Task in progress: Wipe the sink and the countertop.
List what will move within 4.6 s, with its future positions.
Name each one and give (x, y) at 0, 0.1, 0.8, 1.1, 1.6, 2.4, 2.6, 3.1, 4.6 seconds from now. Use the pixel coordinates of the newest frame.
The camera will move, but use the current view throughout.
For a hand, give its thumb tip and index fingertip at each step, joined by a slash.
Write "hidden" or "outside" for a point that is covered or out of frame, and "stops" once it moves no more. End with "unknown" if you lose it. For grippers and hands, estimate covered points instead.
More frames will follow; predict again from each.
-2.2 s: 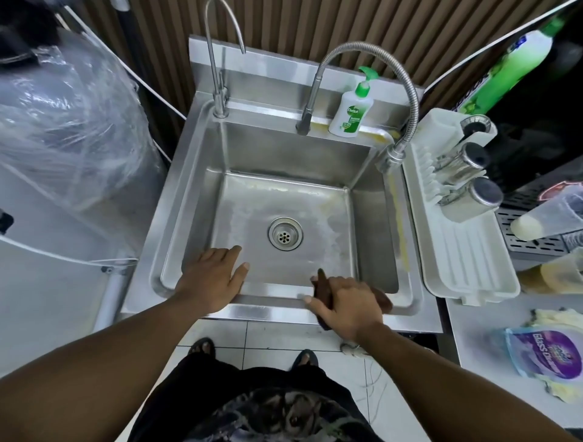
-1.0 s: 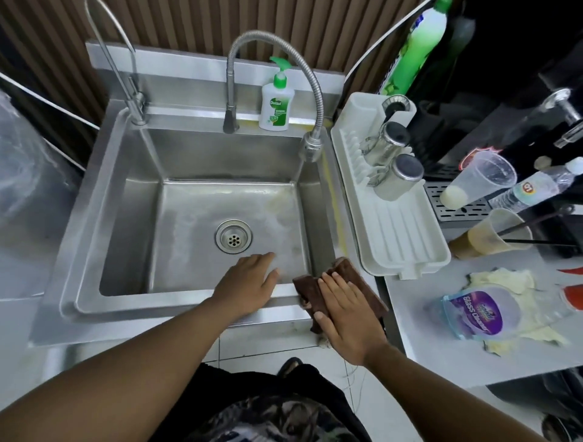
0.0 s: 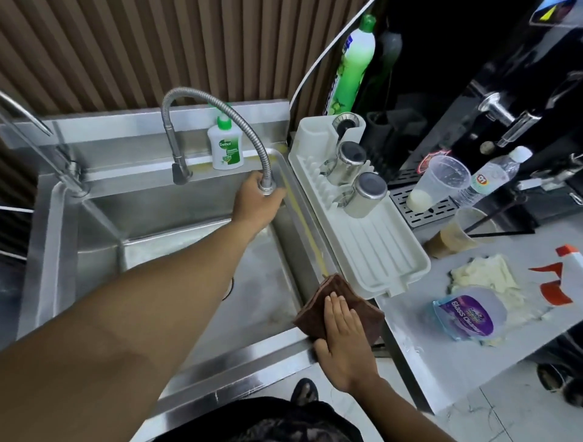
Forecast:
brown cloth: (339, 308) (337, 305) (333, 301) (329, 290) (318, 270) (317, 260) (313, 249) (317, 256) (305, 228)
flexible metal faucet hose: (228, 110) (219, 117) (167, 133) (158, 141) (116, 128) (110, 114) stops
left hand: (279, 192)/(272, 189) (269, 200)/(259, 200) (192, 217)/(210, 246) (184, 215)/(219, 214) (148, 184)/(151, 199) (179, 157)/(177, 160) (179, 159)/(177, 160) stops
right hand: (321, 340)/(328, 296) (320, 333)/(328, 290) (315, 323)/(328, 286) (309, 309)/(322, 274) (300, 291)/(314, 256) (297, 283)/(311, 250) (294, 273)/(307, 242) (300, 282)/(310, 248) (289, 249)/(299, 221)

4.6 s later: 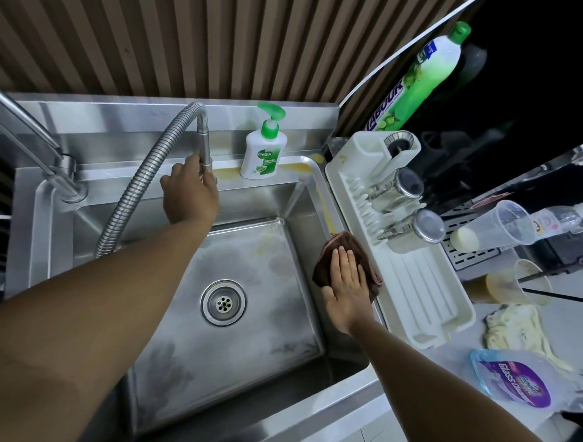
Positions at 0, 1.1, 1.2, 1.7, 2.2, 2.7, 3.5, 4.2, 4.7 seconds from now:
brown cloth: (346, 263) (348, 264) (342, 252) (349, 272) (367, 322) (350, 270) (330, 218) (319, 196) (334, 235)
right hand: (328, 287)/(338, 251) (328, 289)/(339, 251) (323, 274)/(334, 238) (331, 299)/(340, 260) (350, 349)/(358, 306) (331, 294)/(340, 256) (311, 239)/(321, 207) (300, 209)/(312, 182) (315, 257)/(327, 225)

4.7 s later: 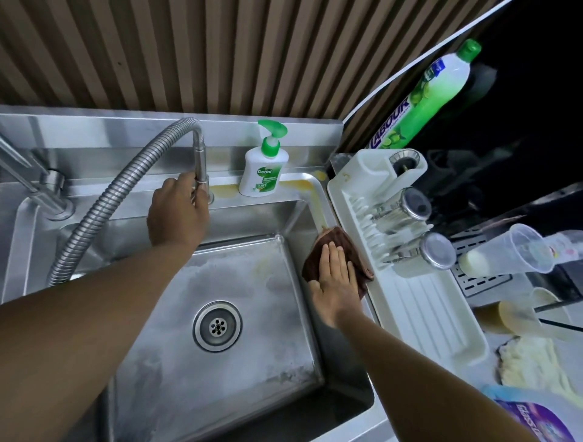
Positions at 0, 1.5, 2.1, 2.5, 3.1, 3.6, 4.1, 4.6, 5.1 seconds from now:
brown cloth: (337, 258) (313, 200) (333, 247) (329, 236) (317, 215) (325, 257) (320, 248) (348, 347) (322, 233)
right hand: (316, 282)/(329, 246) (305, 218)/(314, 188) (329, 271)/(330, 242) (323, 256)/(326, 229) (302, 232)/(300, 204) (311, 288)/(308, 260) (309, 283)/(312, 264) (360, 393)/(342, 376) (308, 256)/(302, 228)

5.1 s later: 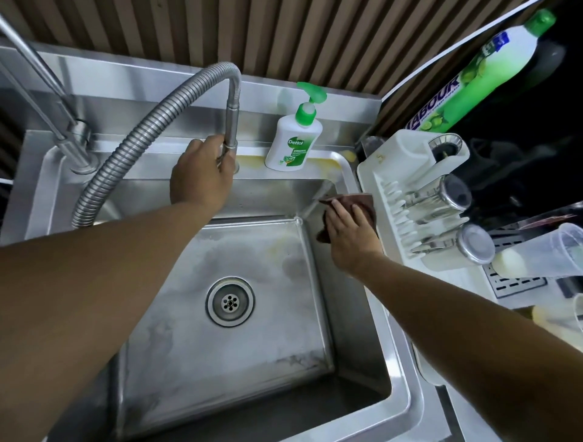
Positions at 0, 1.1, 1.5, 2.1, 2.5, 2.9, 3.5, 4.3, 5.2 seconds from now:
brown cloth: (348, 216) (338, 171) (339, 171) (337, 170) (336, 162) (336, 162) (327, 167) (273, 159) (270, 162)
white hand soap bottle with green pump: (294, 139) (294, 139) (294, 139) (296, 139) (256, 151) (242, 161) (242, 164) (226, 171) (223, 178)
left hand: (228, 153)/(224, 146) (229, 153)/(226, 144) (286, 164)/(263, 140) (320, 116)/(305, 128) (280, 120)/(260, 131) (263, 134)/(250, 143) (263, 139)/(252, 145) (243, 144)/(233, 147) (240, 148)/(227, 155)
right hand: (330, 238)/(327, 209) (319, 199)/(339, 164) (314, 201)/(344, 165) (314, 196)/(346, 163) (311, 182)/(345, 147) (317, 174)/(343, 147) (310, 194)/(326, 147) (261, 154)/(264, 138) (263, 181)/(259, 156)

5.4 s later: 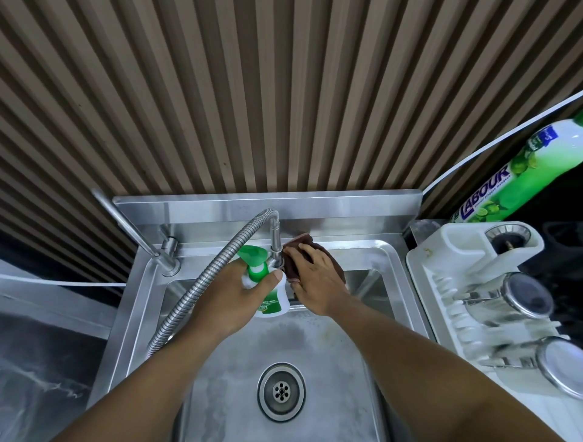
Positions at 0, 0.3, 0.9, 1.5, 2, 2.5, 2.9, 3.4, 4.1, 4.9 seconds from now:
brown cloth: (312, 258) (313, 264) (307, 255) (306, 261) (302, 268) (330, 251) (336, 252) (353, 251) (375, 249) (329, 264)
white hand soap bottle with green pump: (266, 288) (257, 288) (250, 288) (250, 285) (249, 284) (247, 279) (245, 280) (245, 278) stops
left hand: (277, 268)/(267, 272) (269, 265)/(261, 265) (264, 265)/(255, 277) (263, 263)/(255, 268) (263, 261)/(253, 262) (260, 258)/(250, 258) stops
right hand: (293, 279)/(290, 248) (308, 292)/(297, 260) (281, 269)/(281, 238) (282, 268)/(278, 240) (282, 300)/(289, 262) (318, 265)/(332, 237) (314, 261)/(339, 240) (334, 250)/(361, 236) (354, 245)/(386, 237) (303, 271)/(330, 264)

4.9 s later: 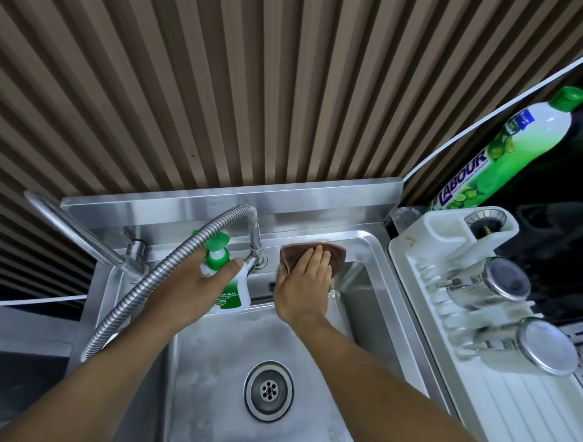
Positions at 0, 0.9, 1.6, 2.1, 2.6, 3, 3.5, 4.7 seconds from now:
brown cloth: (312, 259) (319, 245) (286, 257) (301, 251) (308, 263) (301, 283) (301, 276) (349, 248)
left hand: (237, 256)/(230, 258) (230, 254)/(219, 260) stops
right hand: (286, 267)/(313, 258) (296, 253)/(317, 236) (257, 282)/(273, 251) (298, 275)/(298, 238) (301, 281)/(309, 249) (339, 244)/(328, 248) (343, 224)/(323, 240) (378, 229)/(371, 226)

